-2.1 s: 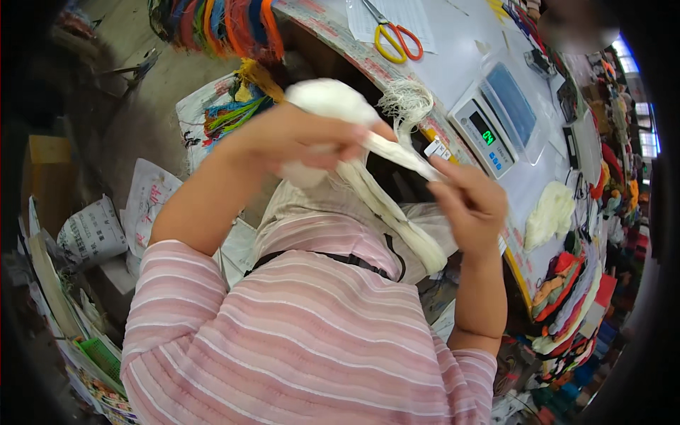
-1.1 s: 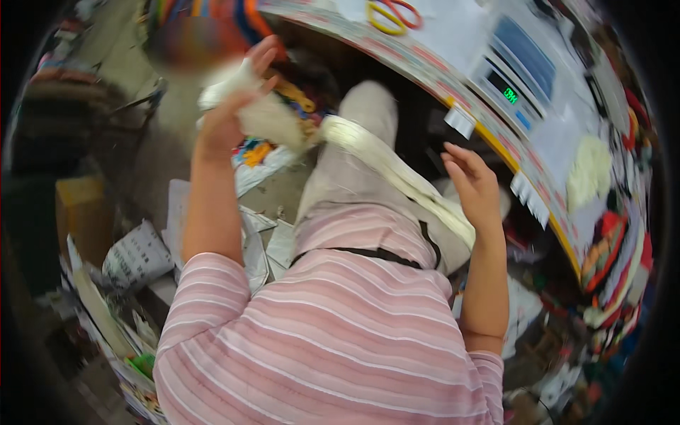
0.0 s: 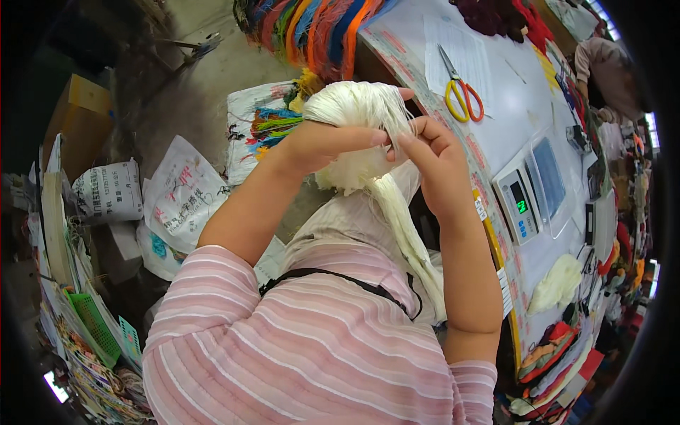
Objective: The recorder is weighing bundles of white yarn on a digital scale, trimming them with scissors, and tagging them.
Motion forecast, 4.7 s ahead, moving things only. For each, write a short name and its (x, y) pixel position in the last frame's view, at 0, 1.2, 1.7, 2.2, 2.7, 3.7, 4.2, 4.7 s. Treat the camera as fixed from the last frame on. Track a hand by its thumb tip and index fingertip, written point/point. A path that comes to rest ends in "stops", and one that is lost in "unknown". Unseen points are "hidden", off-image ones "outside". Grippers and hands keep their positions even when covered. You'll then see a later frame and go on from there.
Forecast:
large white yarn hank: (348, 108) (237, 178) (217, 201) (225, 139) (236, 95) (388, 112) (373, 95) (371, 93)
small white yarn bundle: (397, 117) hidden hidden (568, 131) (542, 179) (524, 132) (439, 100) (448, 101)
left hand: (381, 138)/(406, 98) (215, 155)/(215, 162) (195, 165)/(199, 168) (201, 112)/(208, 120) (241, 62)/(252, 72) (414, 101)/(438, 111) (424, 112)/(444, 97) (428, 121)/(447, 97)

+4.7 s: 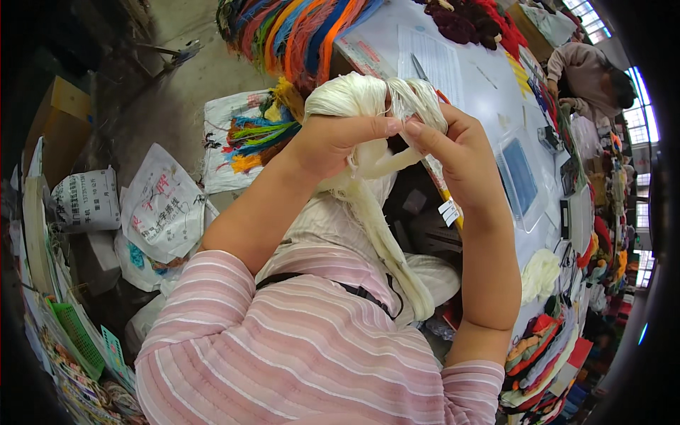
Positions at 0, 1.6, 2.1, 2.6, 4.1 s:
large white yarn hank: (344, 99) (231, 177) (219, 205) (227, 161) (256, 111)
small white yarn bundle: (416, 106) hidden hidden (563, 170) (517, 192)
left hand: (396, 122)/(414, 101) (219, 135)/(221, 143) (202, 172)/(199, 180) (191, 133)/(193, 138) (239, 57)/(242, 58)

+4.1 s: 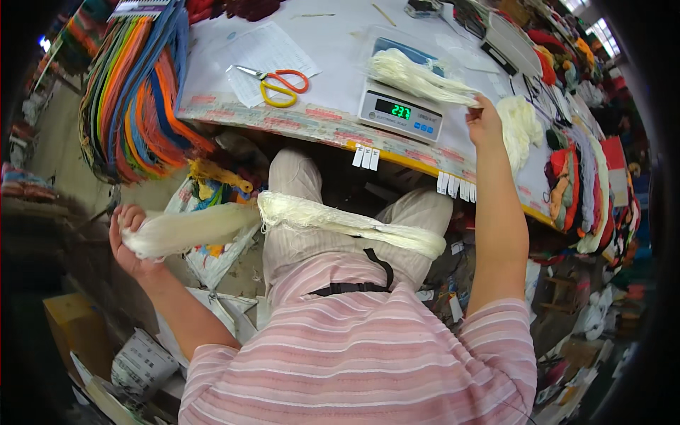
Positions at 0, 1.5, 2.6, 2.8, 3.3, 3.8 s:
large white yarn hank: (154, 236) (186, 208) (244, 198) (249, 196) (266, 187) (270, 193)
small white yarn bundle: (420, 79) (274, 123) (282, 161) (322, 192) (319, 184) (307, 168)
white numbered tag: (374, 159) (374, 159) (374, 159) (372, 159) (366, 158) (320, 205)
left hand: (114, 218)/(116, 216) (222, 203)/(220, 161) (282, 195)/(291, 182) (285, 184)/(292, 183) (305, 179)/(307, 175) (318, 193)/(316, 194)
right hand: (477, 92)/(472, 98) (231, 184)/(231, 185) (284, 198)/(280, 190) (320, 180)/(324, 173) (366, 155)/(370, 162) (326, 181)/(317, 169)

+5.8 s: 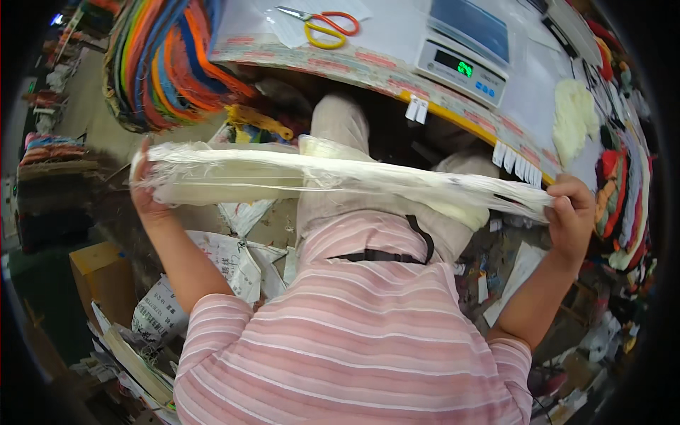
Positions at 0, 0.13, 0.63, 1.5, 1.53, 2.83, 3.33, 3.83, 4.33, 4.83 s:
large white yarn hank: (159, 178) (148, 179) (164, 158) (148, 171) (149, 171) (168, 148) (221, 212) (237, 224) (237, 219) (234, 185)
small white yarn bundle: (425, 183) (413, 201) (388, 182) hidden hidden hidden hidden hidden hidden hidden
small white yarn bundle: hidden hidden hidden hidden hidden (249, 77) outside hidden hidden (477, 31)
left hand: (146, 163)/(154, 138) (135, 156)/(139, 138) (167, 141)/(167, 132) (145, 188)/(140, 117) (151, 191)/(144, 113) (197, 138)/(185, 75) (196, 193)/(203, 205) (211, 234)/(211, 240) (189, 209)/(192, 212) (188, 182)/(192, 183)
right hand: (554, 198)/(549, 191) (558, 221)/(552, 217) (497, 220)/(502, 210) (196, 164)/(183, 128) (189, 169)/(176, 130) (233, 103)/(233, 111) unknown

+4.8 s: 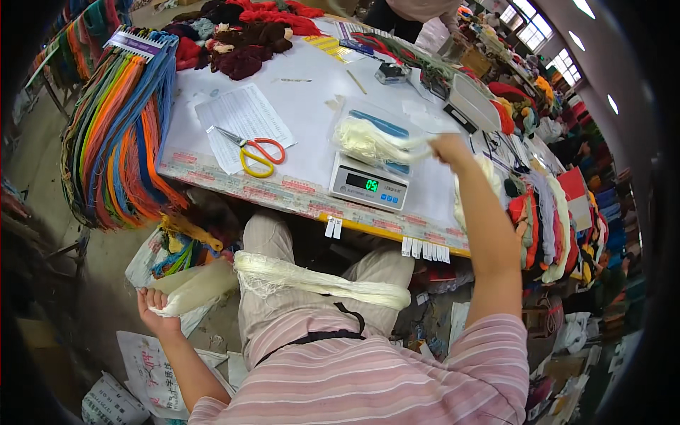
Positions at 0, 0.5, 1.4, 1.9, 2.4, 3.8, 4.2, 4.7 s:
large white yarn hank: (181, 297) (173, 302) (185, 261) (153, 280) (157, 282) (235, 260) (247, 263) (234, 267)
small white yarn bundle: (380, 142) (377, 145) (269, 160) (204, 220) (212, 218) (279, 255) (276, 240) (292, 249)
white tag numbered 34: (338, 228) (338, 228) hidden hidden hidden (342, 214) (292, 275) (287, 273)
left hand: (139, 291)/(143, 293) (141, 279)/(146, 282) (172, 251)/(191, 227) (174, 275)/(180, 237) (183, 279)/(186, 239) (267, 252)/(269, 250) (284, 263)/(287, 263) (275, 269)/(274, 267)
right hand: (426, 138)/(430, 146) (436, 162)/(422, 173) (200, 220)/(210, 220) (191, 265)/(193, 270) (199, 267)/(200, 269) (344, 222)/(347, 231) (302, 259)/(299, 254) (286, 264)/(273, 239)

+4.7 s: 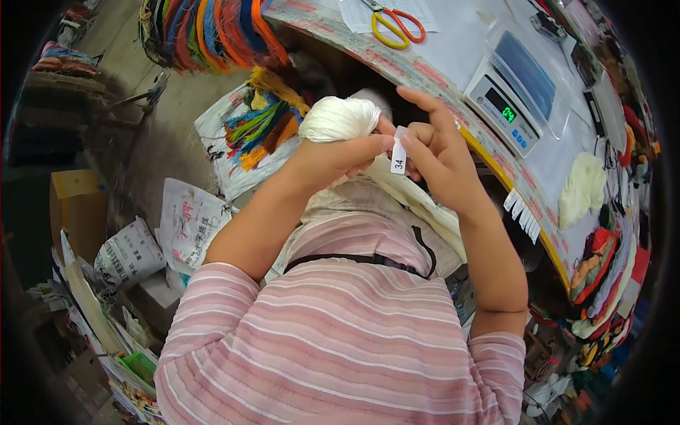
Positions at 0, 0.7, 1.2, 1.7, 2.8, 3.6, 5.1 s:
large white yarn hank: (338, 119) (343, 127) (337, 128) (178, 140) (241, 138) (244, 118) (266, 164)
small white yarn bundle: (404, 136) (420, 153) (398, 151) (435, 152) (331, 121) (403, 193) hidden
left hand: (392, 141)/(389, 139) (390, 150)/(401, 150) (395, 155)/(393, 153) (139, 114)/(143, 96) (236, 165)/(277, 84) (259, 103)/(263, 89) (248, 134)/(248, 144)
right hand: (407, 142)/(402, 105) (413, 175)/(405, 165) (410, 169)/(406, 157) (517, 159)/(510, 152) (336, 217)/(277, 114) (486, 274)/(491, 262) unknown

